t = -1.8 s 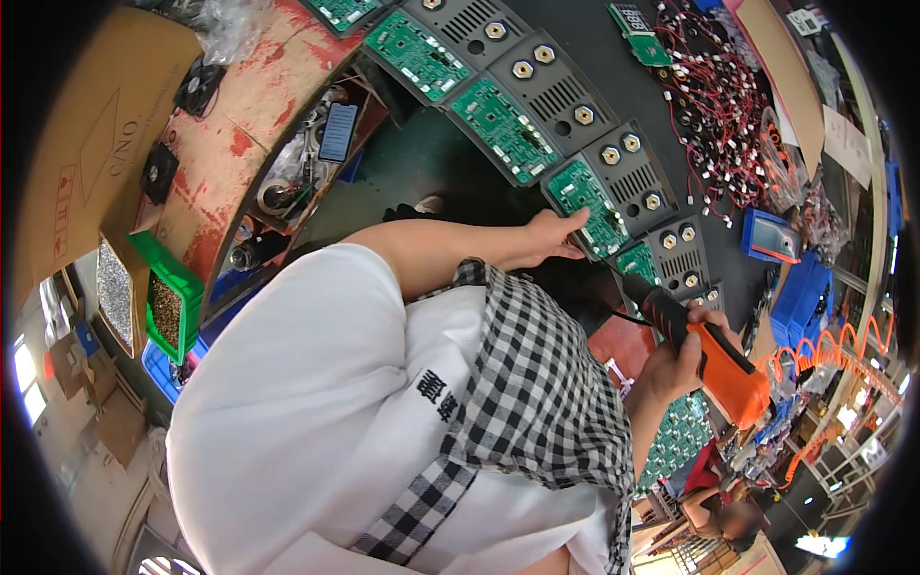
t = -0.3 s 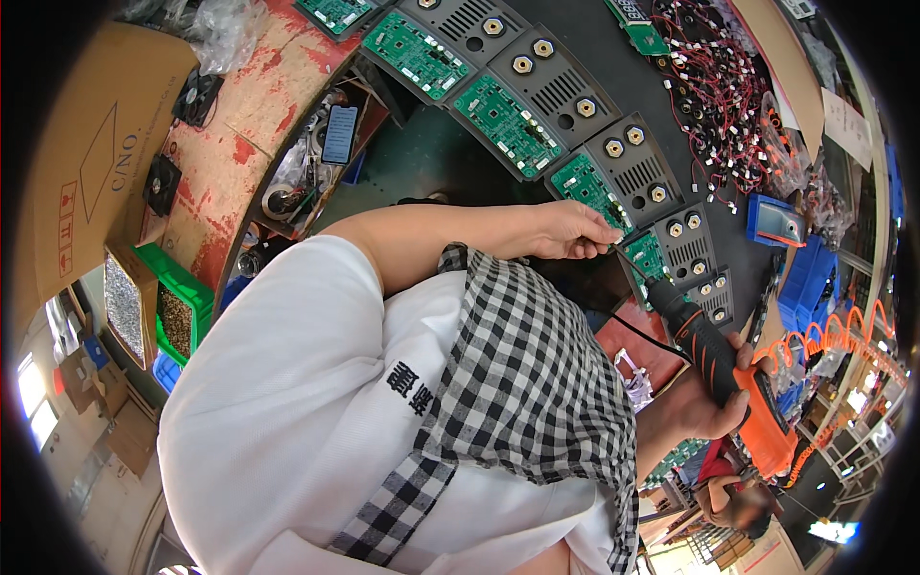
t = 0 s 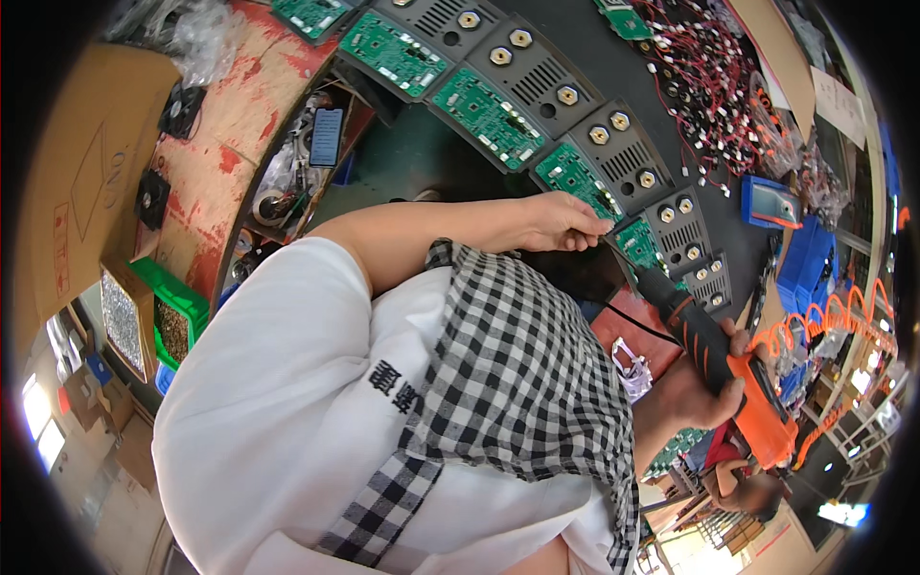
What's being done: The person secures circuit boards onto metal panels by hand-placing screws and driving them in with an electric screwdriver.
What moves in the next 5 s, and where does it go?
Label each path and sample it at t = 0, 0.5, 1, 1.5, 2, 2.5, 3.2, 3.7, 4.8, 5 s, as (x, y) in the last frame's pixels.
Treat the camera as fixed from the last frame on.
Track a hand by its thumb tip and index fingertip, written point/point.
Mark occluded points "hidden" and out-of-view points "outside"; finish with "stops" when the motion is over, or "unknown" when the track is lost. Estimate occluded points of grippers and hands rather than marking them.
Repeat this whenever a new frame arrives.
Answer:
orange and black electric screwdriver: (723, 367) (729, 322) (715, 299) (726, 330) (711, 321) (713, 319) (689, 260) (619, 260) (621, 198) (620, 212)
left hand: (607, 222)/(597, 233) (556, 170)/(558, 199) (550, 171)/(556, 197) (542, 210)/(542, 223) (552, 197)/(552, 201) (556, 186)/(560, 200) (535, 188)/(540, 210) (559, 185)/(556, 207) (566, 188)/(557, 212) (568, 186)/(558, 209)
right hand: (738, 384)/(764, 360) (726, 301)/(746, 295) (697, 274)/(739, 276) (738, 330)/(759, 300) (728, 331)/(754, 290) (726, 326)/(760, 299) (680, 245)/(723, 231) (572, 243)/(633, 225) (576, 171)/(607, 153) (569, 185)/(633, 163)

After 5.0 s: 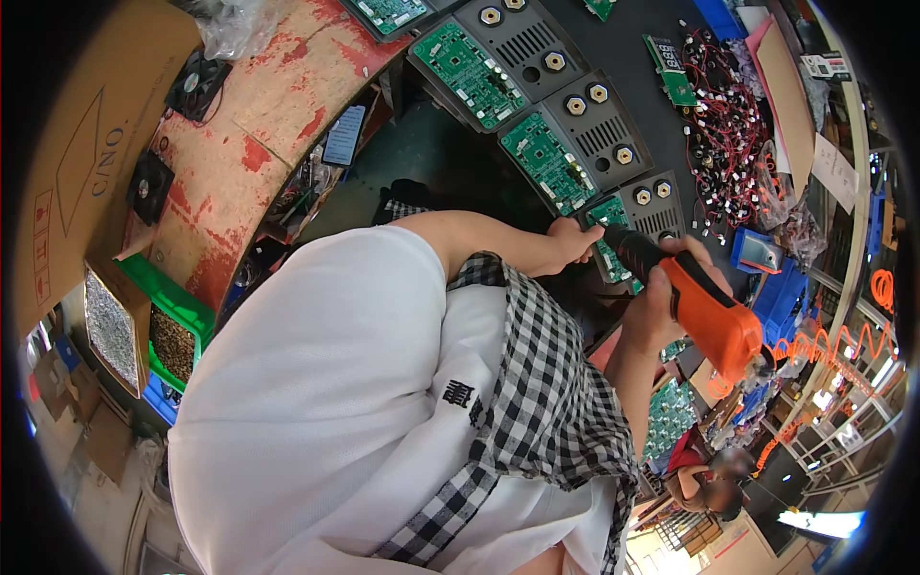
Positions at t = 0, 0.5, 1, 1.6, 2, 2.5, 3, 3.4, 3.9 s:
orange and black electric screwdriver: (686, 295) (684, 300) (719, 362) (724, 359) (721, 362) (726, 335) (730, 309) (724, 307) (704, 293)
left hand: (601, 231)/(589, 250) (600, 234)/(585, 255) (574, 252)/(574, 259) (586, 243)/(585, 246) (591, 242)/(580, 257) (590, 230)/(585, 252) (593, 237)/(584, 255) (601, 234)/(592, 249) (604, 238)/(596, 247)
right hand: (652, 265)/(702, 261) (647, 278)/(700, 271) (723, 372)/(748, 352) (735, 371)/(756, 349) (731, 374)/(754, 355) unknown

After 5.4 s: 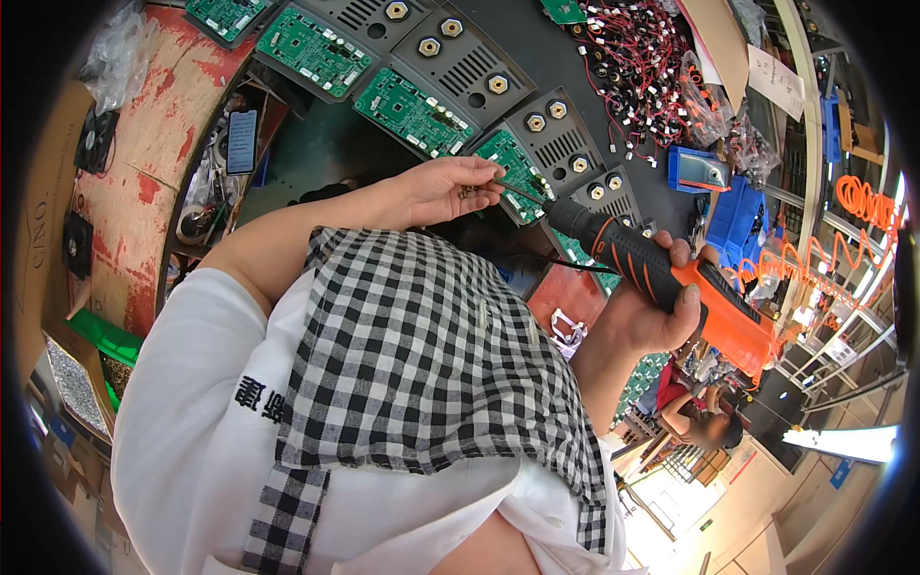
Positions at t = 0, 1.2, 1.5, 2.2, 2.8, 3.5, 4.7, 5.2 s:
orange and black electric screwdriver: (678, 285) (657, 233) (596, 272) (676, 246) (717, 346) (703, 337) (664, 326) (655, 305)
dark metal panel with green circuit board: (536, 155) (532, 161) (533, 162) (529, 162) (538, 151) (519, 162) (564, 197) (564, 197)
handful of small brass screws: (467, 191) hidden hidden hidden hidden hidden hidden (417, 197)
left hand: (491, 168)/(498, 174) (494, 173)/(492, 198) (492, 173)/(487, 197) (510, 172)/(500, 193) (547, 147)/(539, 158) (492, 173)/(480, 192) (459, 187)/(462, 194) (451, 177)/(451, 187)
right hand: (693, 292)/(718, 267) (635, 210)/(675, 197) (546, 244)/(622, 236) (649, 208)/(703, 198) (747, 370)/(758, 336) (735, 357)/(740, 324) (693, 336)/(701, 304) (692, 325)/(702, 270)

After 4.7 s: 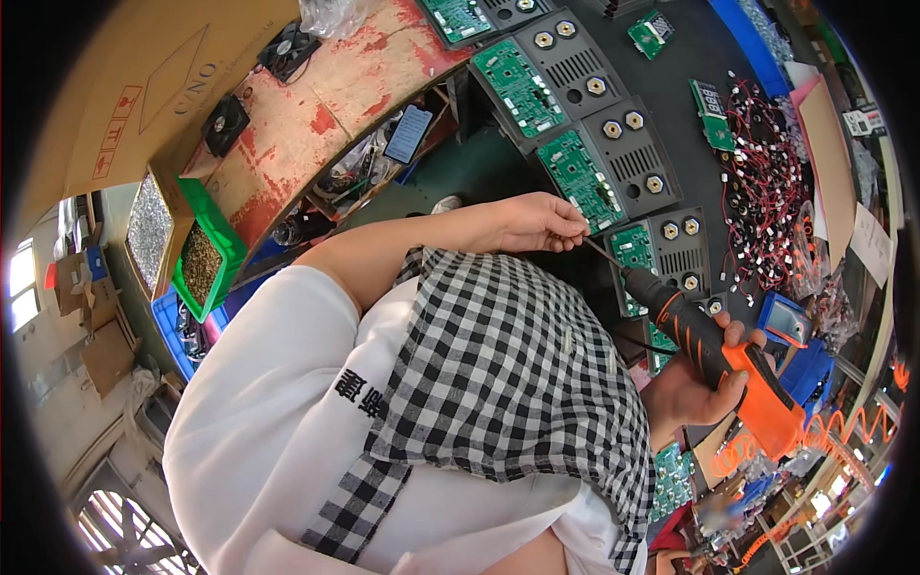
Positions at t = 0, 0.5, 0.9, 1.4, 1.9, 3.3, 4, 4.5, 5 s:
orange and black electric screwdriver: (723, 362) (719, 346) (717, 340) (723, 341) (716, 332) (691, 321) (698, 329) (737, 288) (712, 312)
left hand: (582, 227)/(584, 233) (577, 218)/(576, 226) (583, 226)/(578, 238) (602, 206)/(603, 221) stops
right hand: (743, 370)/(755, 350) (745, 363)/(761, 323) (730, 377)/(765, 326) (722, 336)/(749, 330) (712, 325)/(741, 316) (658, 296)/(705, 293) (679, 314)/(723, 303) (761, 332)/(768, 274) (691, 285)/(731, 285)

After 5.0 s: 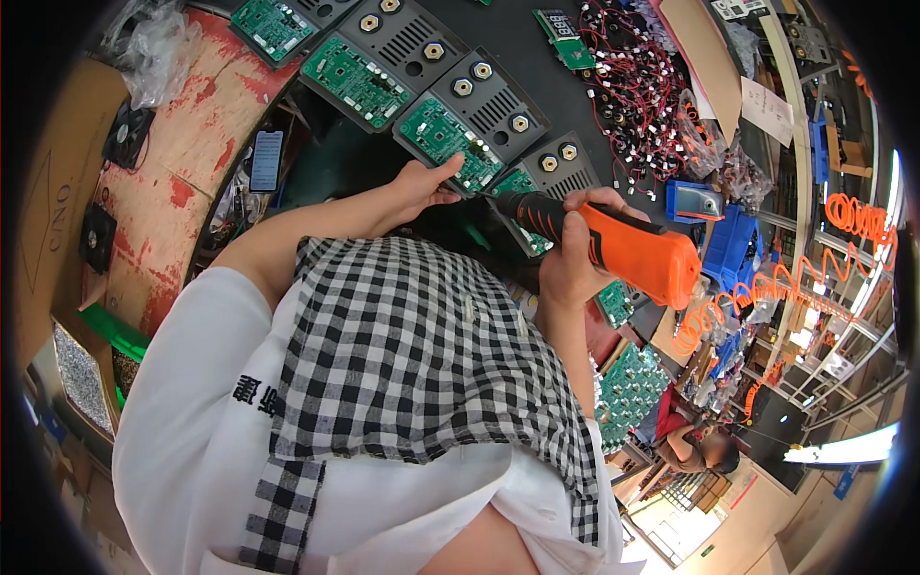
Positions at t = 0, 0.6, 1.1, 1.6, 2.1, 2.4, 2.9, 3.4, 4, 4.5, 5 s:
orange and black electric screwdriver: (604, 240) (631, 251) (640, 229) (633, 202) (639, 231) (634, 226) (643, 260) (581, 202) (576, 202) (552, 149) (464, 155)
left hand: (461, 156)/(464, 169) (460, 159)/(464, 169) (456, 157)/(463, 171) (454, 160)/(460, 173) (457, 162)/(463, 173) (461, 160)/(468, 172) (435, 182)/(438, 192) (393, 151)/(391, 163) (384, 142)/(387, 172) (393, 156)/(401, 175) (403, 153)/(405, 171)
right hand: (566, 215)/(620, 201) (616, 231)/(658, 225) (639, 208)/(663, 193) (691, 244)/(669, 182) (629, 203)/(664, 193) (598, 195)/(639, 190) (645, 251)/(679, 235) (595, 192)/(634, 171) (588, 194)/(628, 167) (529, 118)/(604, 96) (412, 123)/(492, 77)

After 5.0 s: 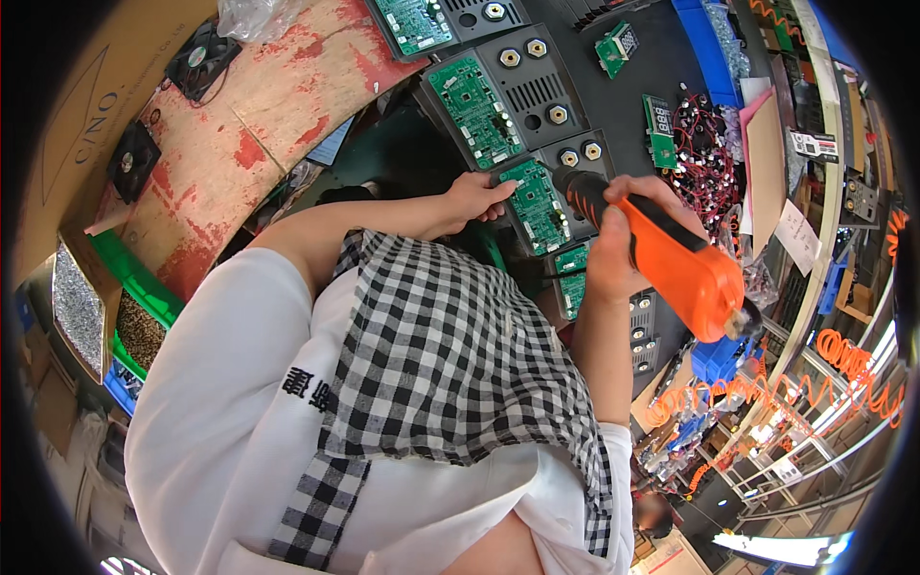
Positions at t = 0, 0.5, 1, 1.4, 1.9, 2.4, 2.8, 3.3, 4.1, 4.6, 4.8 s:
orange and black electric screwdriver: (650, 247) (669, 257) (667, 275) (670, 272) (665, 264) (668, 261) (664, 261) (655, 259) (604, 249) (661, 331) (652, 343)
left hand: (513, 186)/(507, 202) (512, 198)/(496, 205) (503, 186)/(503, 193) (506, 180)/(495, 188) (506, 174)/(502, 192) (497, 169)/(500, 184) (498, 167)/(495, 192) (498, 164)/(496, 200) (512, 188)/(506, 203) (392, 191)/(400, 190) (308, 170)/(312, 167)
right hand: (620, 207)/(683, 208) (658, 238)/(704, 231) (677, 271)/(696, 254) (684, 273)/(699, 241) (677, 258)/(693, 229) (683, 257)/(691, 217) (676, 260)/(705, 235) (648, 248)/(696, 232) (543, 214)/(609, 197) (669, 331)/(701, 306) (657, 341)/(681, 311)

